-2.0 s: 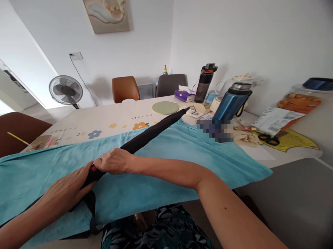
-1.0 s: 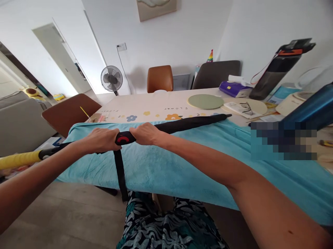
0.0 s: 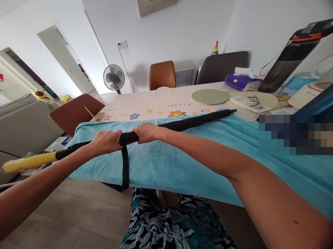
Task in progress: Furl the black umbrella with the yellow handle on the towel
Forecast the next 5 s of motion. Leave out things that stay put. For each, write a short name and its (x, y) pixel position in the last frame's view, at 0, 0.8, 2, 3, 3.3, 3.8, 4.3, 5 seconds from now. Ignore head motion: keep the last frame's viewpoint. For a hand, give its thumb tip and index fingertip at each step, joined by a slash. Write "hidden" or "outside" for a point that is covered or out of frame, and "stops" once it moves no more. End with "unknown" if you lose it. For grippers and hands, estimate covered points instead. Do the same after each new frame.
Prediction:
black umbrella with yellow handle: (131, 137) (137, 133) (136, 137) (142, 135) (142, 134) (145, 140) (144, 142) (144, 137)
left hand: (123, 143)/(119, 140) (127, 141)/(126, 138) (127, 146)/(125, 142) (132, 148)/(131, 147) (131, 147)/(131, 144) (132, 146)/(130, 142) (133, 155)/(133, 142) (132, 149)/(130, 143)
right hand: (140, 140)/(137, 136) (147, 133)/(143, 130) (140, 139)/(137, 133) (131, 151)/(132, 154) (132, 158)/(132, 163) (132, 151)/(133, 160) (133, 148)/(133, 154) (134, 146)/(136, 152)

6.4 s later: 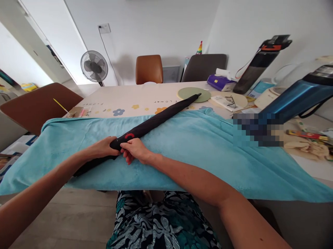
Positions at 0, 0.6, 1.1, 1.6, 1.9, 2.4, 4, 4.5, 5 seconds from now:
black umbrella with yellow handle: (130, 136) (128, 136) (129, 136) (131, 134) (131, 131) (133, 131) (139, 130) stops
left hand: (120, 152)/(118, 149) (120, 150)/(114, 147) (120, 154)/(117, 145) (119, 165)/(124, 149) (120, 165)/(118, 146) (108, 191)/(113, 183) (140, 165)/(133, 162) stops
right hand: (121, 145)/(122, 151) (123, 149)/(122, 150) (120, 139)/(122, 148) (120, 141)/(124, 145) (123, 141)/(127, 145) (128, 141)/(133, 146) (138, 116)/(137, 124) (137, 121)/(135, 125) (137, 124)/(137, 125)

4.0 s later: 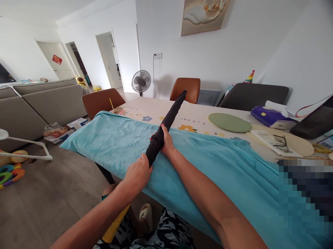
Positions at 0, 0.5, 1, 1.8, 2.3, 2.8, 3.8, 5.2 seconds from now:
black umbrella with yellow handle: (159, 137) (157, 138) (158, 138) (161, 135) (158, 132) (158, 131) (159, 134) (137, 134)
left hand: (150, 167)/(145, 163) (150, 165)/(144, 161) (151, 166)/(145, 161) (155, 161)/(150, 167) (151, 153)/(149, 157) (149, 151)/(152, 154) (152, 151)/(153, 156) (113, 146)/(107, 142)
right hand: (162, 125)/(158, 132) (159, 129)/(157, 132) (158, 132)/(158, 132) (170, 124)/(161, 129) (165, 126)/(162, 130) (164, 128)/(161, 131) (166, 131)/(168, 130) (181, 124)/(181, 126)

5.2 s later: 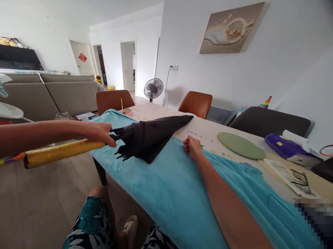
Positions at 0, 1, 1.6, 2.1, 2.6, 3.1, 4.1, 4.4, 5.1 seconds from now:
black umbrella with yellow handle: (142, 137) (145, 105) (140, 111) (140, 112) (145, 113) (145, 114) (161, 139) stops
left hand: (116, 145)/(111, 139) (111, 92)/(98, 91) (93, 102)/(92, 95) (83, 86)/(84, 80) (89, 100)/(75, 104) (92, 102)/(81, 112) (148, 167)/(146, 174) unknown
right hand: (188, 136)/(187, 139) (200, 139)/(201, 140) (199, 140)/(200, 140) (199, 139)/(200, 139) (199, 138)/(200, 139) (199, 139)/(200, 140) (221, 119)/(219, 121) (183, 128)/(179, 126) (166, 151)/(158, 141)

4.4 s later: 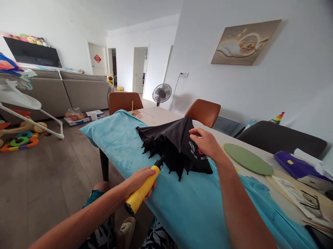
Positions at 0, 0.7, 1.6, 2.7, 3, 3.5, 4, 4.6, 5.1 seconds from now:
right hand: (192, 135)/(188, 133) (172, 155)/(165, 145) (168, 154)/(167, 153) (170, 154)/(166, 148) (170, 154)/(168, 152) (169, 153)/(171, 151) (169, 155)/(166, 150) (171, 151)/(174, 151) (168, 156)/(167, 153)

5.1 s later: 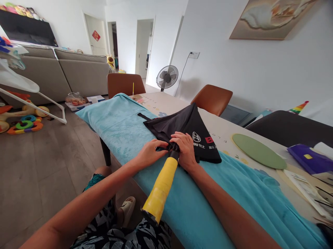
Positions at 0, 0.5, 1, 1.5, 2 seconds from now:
left hand: (166, 151)/(169, 146) (161, 143)/(165, 142) (164, 153)/(165, 152) (164, 152)/(167, 150) (166, 147)/(167, 145)
right hand: (172, 145)/(171, 142) (173, 143)/(174, 143) (175, 141)/(177, 141) (174, 141)/(176, 141) (170, 147)/(167, 144)

